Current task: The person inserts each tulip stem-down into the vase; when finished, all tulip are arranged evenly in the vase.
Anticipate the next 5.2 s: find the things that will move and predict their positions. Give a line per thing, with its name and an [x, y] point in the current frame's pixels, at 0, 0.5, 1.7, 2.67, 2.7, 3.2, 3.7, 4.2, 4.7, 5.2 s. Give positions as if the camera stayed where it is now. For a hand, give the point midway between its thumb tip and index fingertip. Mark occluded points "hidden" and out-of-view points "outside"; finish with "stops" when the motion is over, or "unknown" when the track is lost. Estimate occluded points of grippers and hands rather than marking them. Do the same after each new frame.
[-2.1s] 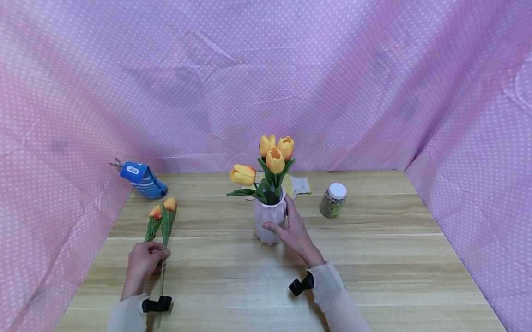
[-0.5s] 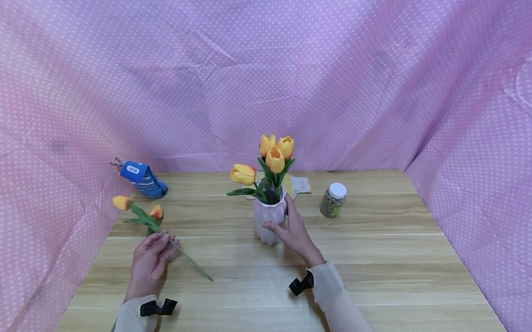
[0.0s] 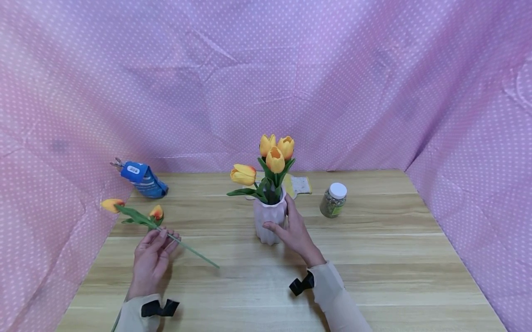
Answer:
yellow-orange artificial tulip: [141, 218] [137, 211] [146, 182] [160, 171] [161, 171] [164, 170] [164, 171] [165, 173] [176, 179] [188, 185]
left hand: [158, 231] [159, 224] [172, 194] [187, 178] [187, 178] [192, 176] [198, 175] [205, 177] [219, 184] [230, 189]

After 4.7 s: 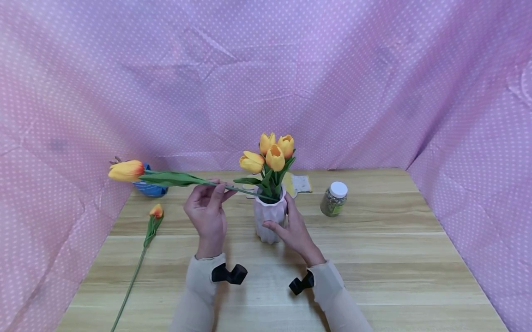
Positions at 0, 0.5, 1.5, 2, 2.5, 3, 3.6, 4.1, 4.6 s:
yellow-orange artificial tulip: [175, 179] [187, 185] [227, 185] [229, 185] [229, 185] [229, 184] [234, 189] [250, 190] [271, 191]
left hand: [218, 183] [229, 188] [252, 195] [240, 201] [188, 179] [192, 171] [201, 190] [228, 198] [247, 202]

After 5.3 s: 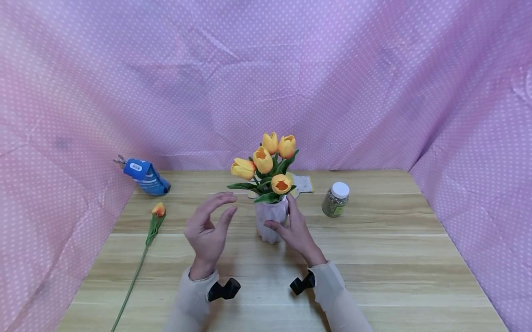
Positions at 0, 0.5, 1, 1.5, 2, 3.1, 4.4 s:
left hand: [229, 203] [162, 194] [125, 201] [129, 219] [135, 241] [140, 258] [148, 259]

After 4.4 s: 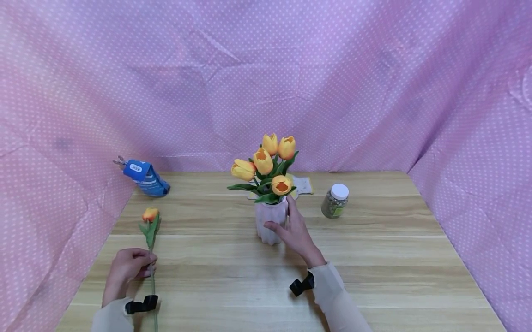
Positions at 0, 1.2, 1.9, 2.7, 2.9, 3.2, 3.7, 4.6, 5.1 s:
yellow-orange artificial tulip: [150, 238] [144, 232] [155, 231] [153, 218] [149, 213] [146, 209] [143, 203] [147, 191] [151, 186]
left hand: [148, 261] [153, 247] [170, 239] [170, 224] [167, 217] [168, 212] [164, 206] [173, 191] [184, 186]

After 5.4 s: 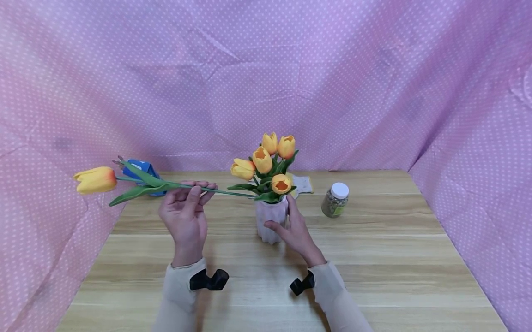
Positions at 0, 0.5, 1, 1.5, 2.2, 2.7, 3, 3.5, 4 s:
yellow-orange artificial tulip: [157, 184] [159, 189] [182, 192] [203, 196] [221, 197] [222, 201] stops
left hand: [194, 186] [198, 187] [222, 192] [237, 194] [247, 197] [227, 205] [198, 201] [176, 184] [191, 196]

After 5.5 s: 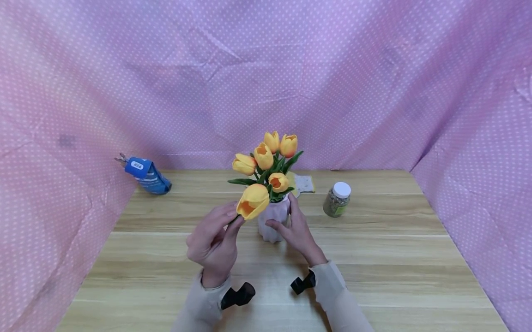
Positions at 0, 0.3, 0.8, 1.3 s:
left hand: [237, 219] [240, 212] [247, 205] [244, 203]

